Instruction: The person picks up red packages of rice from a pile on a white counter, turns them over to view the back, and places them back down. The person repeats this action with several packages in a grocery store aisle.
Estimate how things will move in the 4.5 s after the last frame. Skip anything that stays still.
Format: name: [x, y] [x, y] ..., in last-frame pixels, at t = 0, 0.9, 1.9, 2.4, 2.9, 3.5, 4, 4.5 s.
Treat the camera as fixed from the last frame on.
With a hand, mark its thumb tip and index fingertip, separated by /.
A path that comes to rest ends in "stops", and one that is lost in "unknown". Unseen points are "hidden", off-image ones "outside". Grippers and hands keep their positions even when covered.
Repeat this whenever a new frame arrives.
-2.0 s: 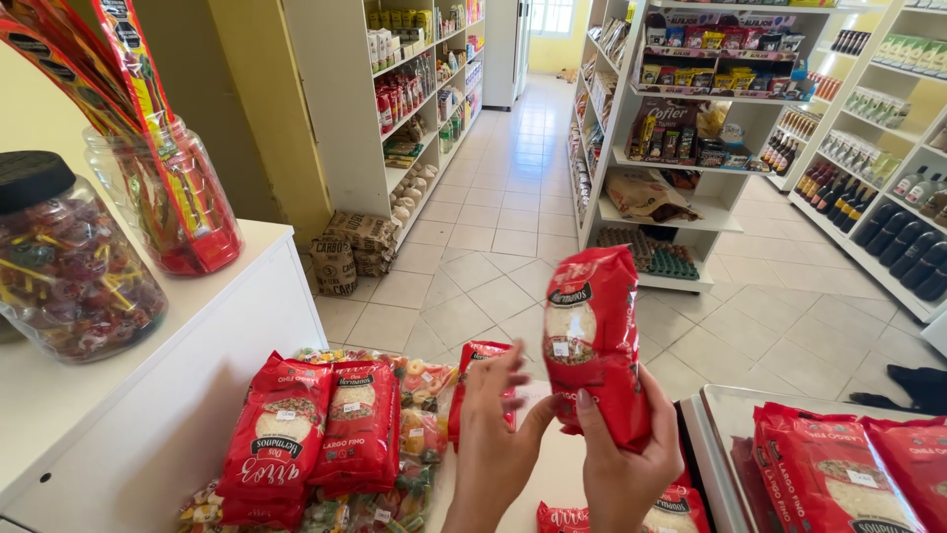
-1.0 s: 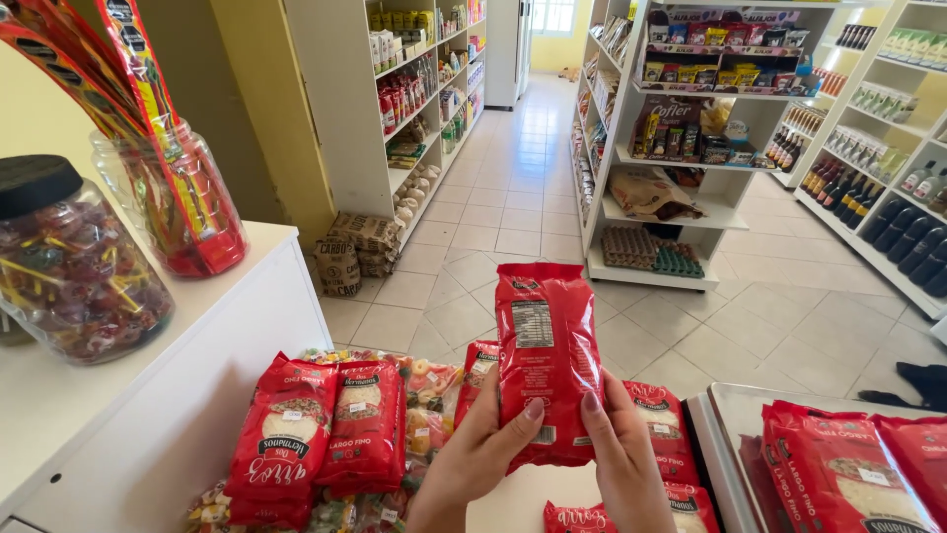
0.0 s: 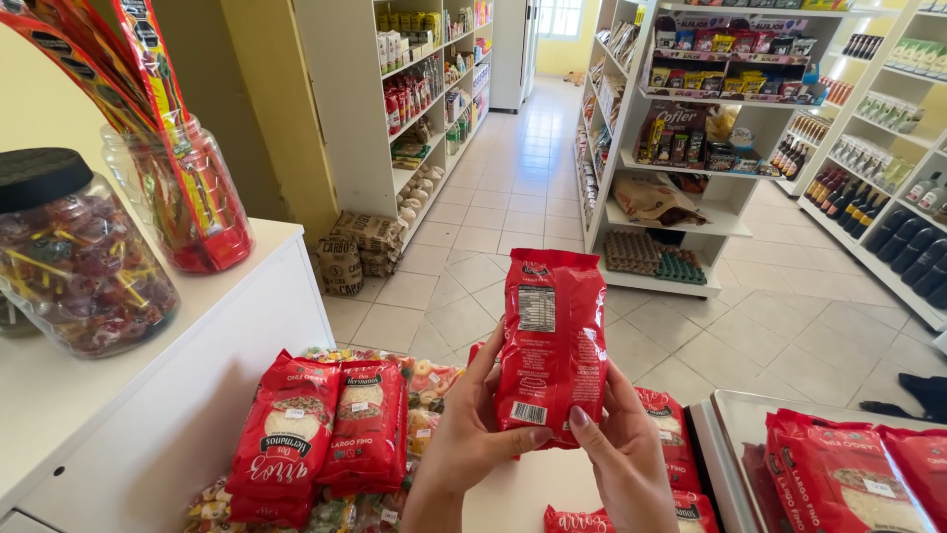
left hand: [548, 428]/[510, 316] [539, 411]/[512, 319] [540, 409]/[511, 317] [540, 410]/[509, 319] [542, 411]/[510, 320] [541, 412]/[510, 319] [541, 411]/[510, 318] [556, 397]/[524, 328]

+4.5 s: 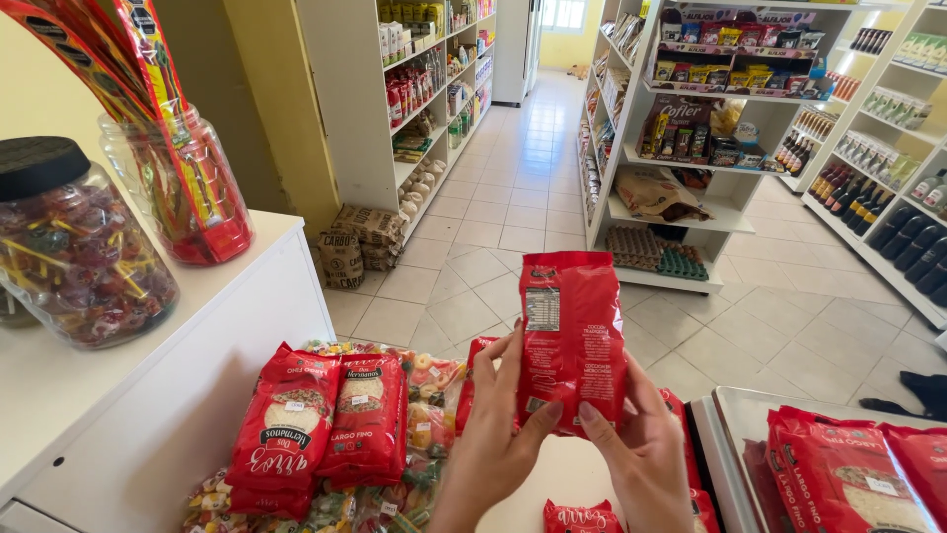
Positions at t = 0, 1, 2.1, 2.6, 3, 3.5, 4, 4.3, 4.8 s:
red rice package: [571, 343] [576, 413] [420, 392] stops
red rice package: [676, 422] [676, 422] [676, 422] [648, 416] [615, 404] [568, 397] [503, 336] [472, 338] [530, 337]
left hand: [558, 394]/[526, 324] [571, 409]/[542, 457] unknown
right hand: [584, 404]/[611, 344] [608, 410]/[606, 374] [626, 439]/[668, 412] [621, 441]/[695, 417] [623, 395]/[657, 388] [590, 431]/[636, 387] [527, 441]/[553, 362] [558, 406]/[571, 344] [562, 392]/[576, 337]

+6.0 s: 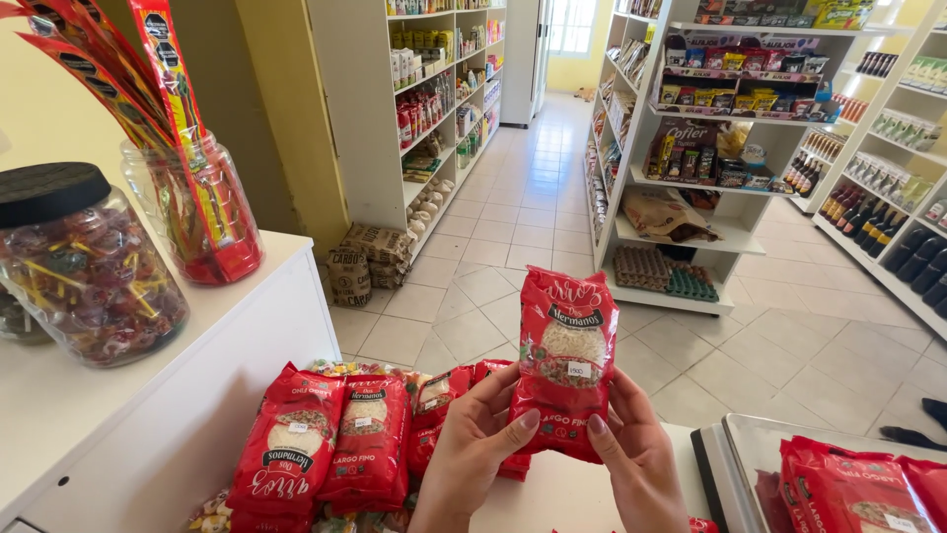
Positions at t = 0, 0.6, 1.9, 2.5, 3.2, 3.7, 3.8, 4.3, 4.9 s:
red rice package: [565, 363] [563, 364] [565, 364] [565, 363] [562, 353] [576, 363] [567, 371] [572, 378] [570, 383]
left hand: [539, 410]/[537, 361] [538, 410]/[538, 361] [538, 413]/[537, 360] [537, 410]/[538, 363] [536, 390]/[544, 353] [575, 417]/[566, 361] [562, 406]/[561, 364] [577, 439]/[560, 378] [598, 466]/[580, 401]
right hand: [595, 417]/[602, 365] [594, 420]/[604, 365] [591, 420]/[601, 364] [590, 425]/[603, 366] [574, 422]/[600, 360] [563, 434]/[603, 400] [545, 445]/[566, 408] [601, 420]/[589, 381] [598, 428]/[584, 390]

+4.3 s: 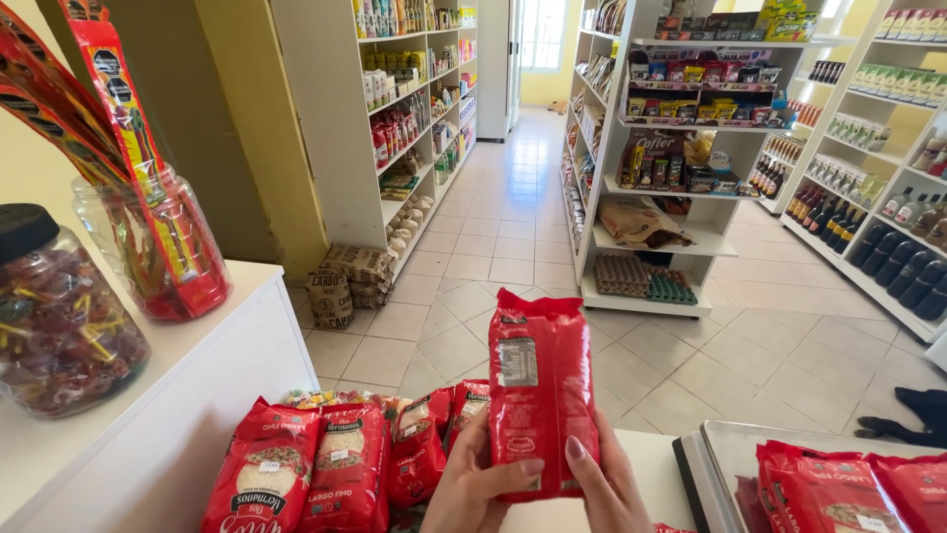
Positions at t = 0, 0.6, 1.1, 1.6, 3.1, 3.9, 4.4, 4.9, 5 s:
left hand: [546, 459]/[530, 396] [564, 486]/[547, 419] [568, 478]/[543, 417] [566, 479]/[544, 418] [520, 420]/[514, 384] [490, 411]/[506, 384] [476, 399]/[507, 390] [484, 405]/[507, 394] [485, 406]/[498, 400]
right hand: [571, 437]/[560, 396] [568, 445]/[556, 405] [568, 446]/[556, 406] [564, 447]/[551, 409] [551, 428]/[547, 391] [580, 419]/[554, 403] [580, 415]/[554, 404] [564, 421]/[553, 395] [534, 443]/[543, 400]

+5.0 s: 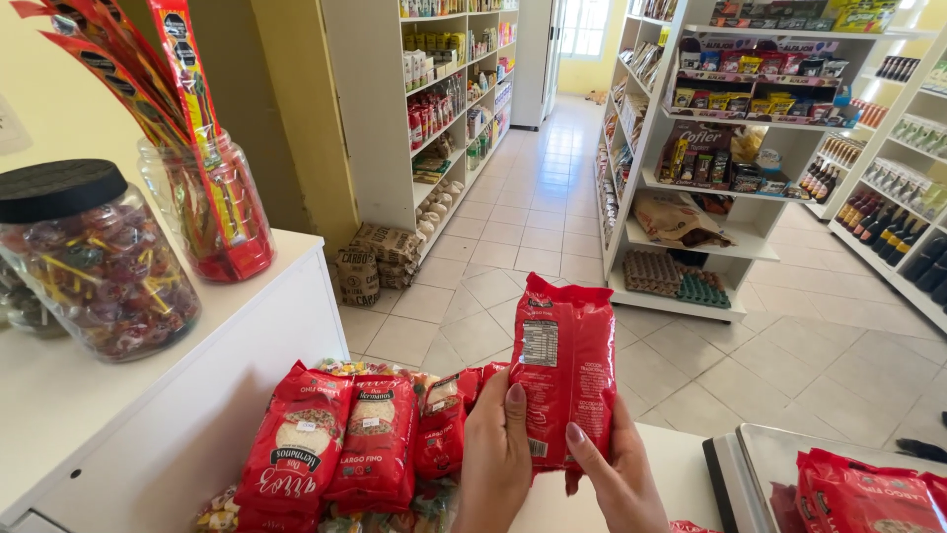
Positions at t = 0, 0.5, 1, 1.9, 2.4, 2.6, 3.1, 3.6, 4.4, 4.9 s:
red rice package: [564, 373] [571, 380] [455, 383] [443, 399] [437, 402] stops
red rice package: [688, 529] [688, 529] [688, 529] [688, 529] outside outside [662, 477] [598, 408] [673, 458] [635, 421]
left hand: [522, 385]/[533, 381] [554, 397]/[561, 366] [444, 381]/[409, 352] [476, 423]/[461, 406] [493, 435]/[481, 387] [519, 446]/[501, 393] [613, 509]/[594, 379] [499, 370]/[513, 399] [609, 492]/[599, 422] [580, 463]/[568, 377]
right hand: [568, 426]/[577, 386] [553, 420]/[599, 384] [580, 441]/[570, 424] [630, 472]/[648, 425] outside/[702, 517] outside [719, 404]/[755, 410] [644, 407]/[642, 387] [676, 416]/[706, 384] [615, 420]/[604, 389]

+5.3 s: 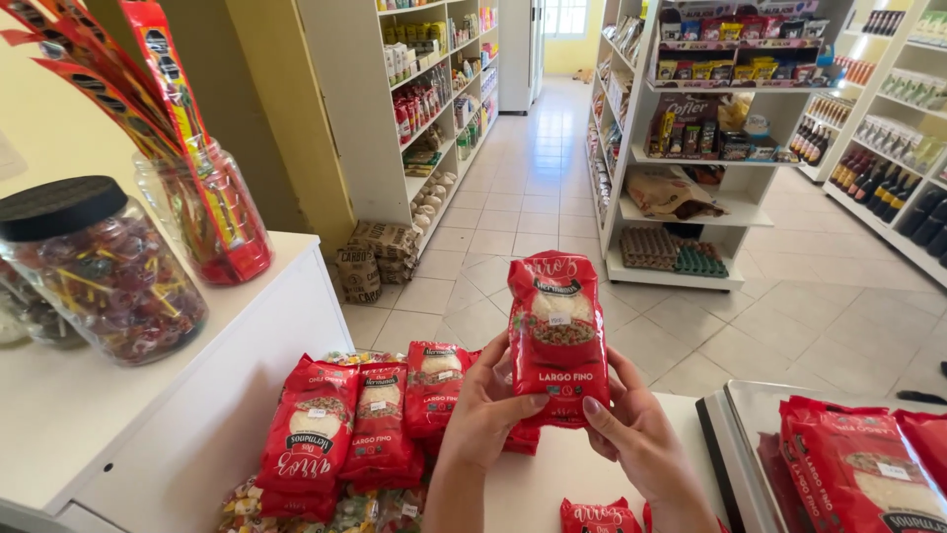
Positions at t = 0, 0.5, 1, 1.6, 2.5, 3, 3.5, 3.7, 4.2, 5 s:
red rice package: [556, 341] [553, 335] [551, 332] [547, 329] [546, 328] [548, 328] [573, 330] [581, 328] [602, 337] [558, 332]
left hand: [549, 395]/[533, 325] [546, 408]/[525, 317] [539, 400]/[517, 316] [535, 394]/[515, 315] [535, 399]/[514, 314] [539, 395]/[515, 315] [560, 394]/[537, 316] [578, 396]/[542, 324] [590, 409]/[555, 326] [553, 406]/[548, 346]
right hand: [589, 401]/[589, 347] [579, 397]/[588, 342] [567, 405]/[588, 339] [564, 400]/[585, 338] [563, 402]/[585, 341] [564, 401]/[587, 339] [602, 391]/[615, 340] [610, 381]/[616, 342] [598, 395]/[651, 376] [589, 401]/[602, 352]

